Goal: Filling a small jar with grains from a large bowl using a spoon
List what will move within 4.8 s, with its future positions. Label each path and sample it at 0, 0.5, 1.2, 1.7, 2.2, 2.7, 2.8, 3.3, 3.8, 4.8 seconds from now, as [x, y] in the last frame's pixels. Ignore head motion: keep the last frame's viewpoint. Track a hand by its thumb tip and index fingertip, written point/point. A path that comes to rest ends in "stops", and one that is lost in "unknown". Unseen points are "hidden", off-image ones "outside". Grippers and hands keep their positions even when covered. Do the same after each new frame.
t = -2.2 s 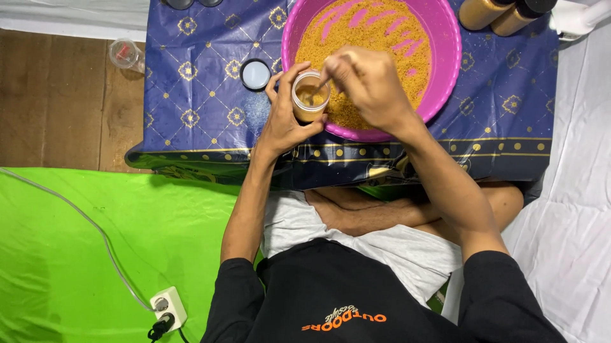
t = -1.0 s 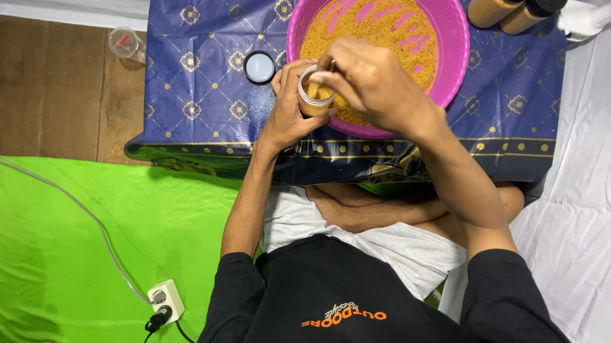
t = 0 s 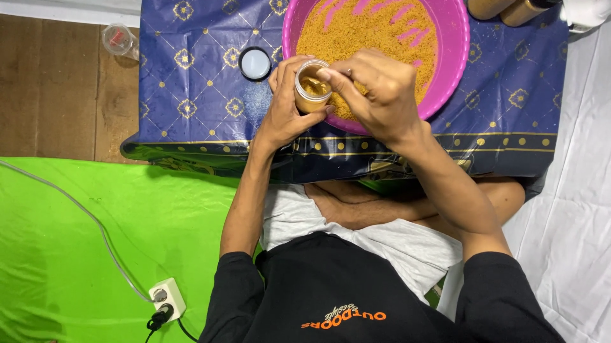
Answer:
metal spoon: [323, 80] [322, 85] [327, 82] [327, 84] [335, 76] [329, 72] [329, 71] [333, 73] [338, 71] [333, 75]
right hand: [322, 73]/[327, 75] [319, 88]/[321, 87] [333, 85]/[330, 84] [334, 95]/[332, 92] [344, 70]/[338, 82] [335, 53]/[329, 70] [337, 54]/[328, 70] [341, 51]/[335, 73] [346, 46]/[339, 69] [339, 56]/[334, 66]

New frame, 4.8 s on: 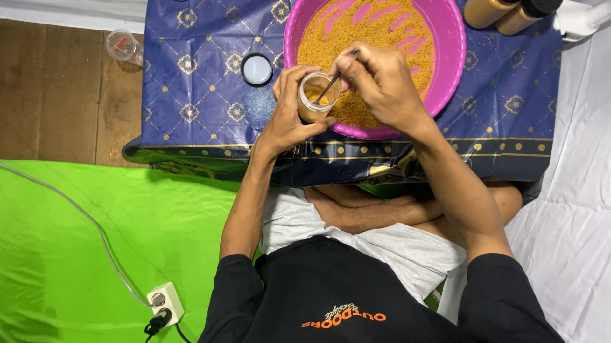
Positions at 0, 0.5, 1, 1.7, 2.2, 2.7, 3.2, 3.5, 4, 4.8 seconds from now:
metal spoon: [333, 80] [331, 84] [336, 79] [332, 81] [332, 79] [333, 77] [334, 73] [338, 73] [338, 92] [334, 91]
left hand: [335, 125]/[318, 70] [338, 125]/[318, 78] [339, 128]/[321, 77] [330, 124]/[320, 71] [326, 124]/[317, 70] [331, 125]/[316, 71] [334, 122]/[324, 72] [335, 122]/[323, 74] [334, 122]/[310, 81] [333, 114]/[313, 68]
right hand: [339, 61]/[335, 72] [336, 68]/[330, 75] [340, 60]/[337, 72] [335, 64]/[335, 78] [332, 64]/[332, 74] [337, 56]/[334, 69] [339, 53]/[336, 66] [344, 54]/[338, 64] [346, 80]/[340, 87] [328, 96]/[329, 98]

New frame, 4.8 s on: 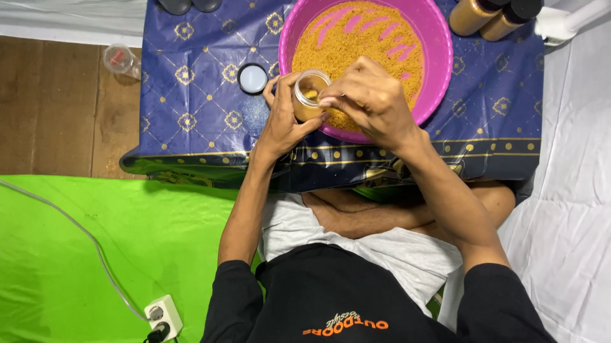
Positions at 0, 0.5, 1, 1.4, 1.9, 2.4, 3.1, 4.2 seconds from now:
metal spoon: [327, 97] [377, 85] [396, 85] [395, 75] [335, 90] [317, 101] [327, 97] [327, 101]
left hand: [328, 120]/[306, 76] [329, 116]/[306, 74] [324, 121]/[308, 77] [323, 121]/[306, 76] [328, 123]/[310, 77] [333, 123]/[316, 79] [325, 128]/[314, 80] [336, 129]/[317, 83]
right hand: [320, 103]/[321, 104] [392, 83]/[391, 79] [411, 80]/[399, 82] [419, 67]/[406, 64] [347, 87]/[338, 87] [320, 115]/[318, 103] [331, 97]/[332, 97] [337, 94]/[331, 102]

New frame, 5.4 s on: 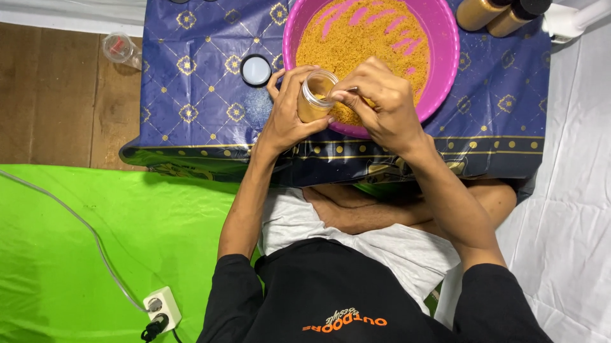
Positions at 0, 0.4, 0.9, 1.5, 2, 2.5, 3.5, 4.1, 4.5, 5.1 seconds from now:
metal spoon: [337, 92] [339, 93] [334, 94] [341, 88] [356, 93] [388, 92] [337, 96] [336, 91] [340, 89] [383, 78]
left hand: [335, 123]/[322, 76] [331, 120]/[321, 73] [330, 122]/[316, 66] [329, 119]/[319, 71] [336, 120]/[319, 77] [334, 115]/[311, 75] [333, 118]/[319, 78] [338, 122]/[324, 83] [331, 124]/[321, 75] [334, 116]/[310, 71]
right hand: [334, 95]/[333, 98] [336, 98]/[334, 101] [331, 96]/[329, 99] [339, 84]/[341, 90] [369, 85]/[361, 90] [406, 85]/[393, 86] [349, 100]/[341, 94] [347, 79]/[337, 89] [348, 87]/[342, 82] [396, 68]/[384, 75]

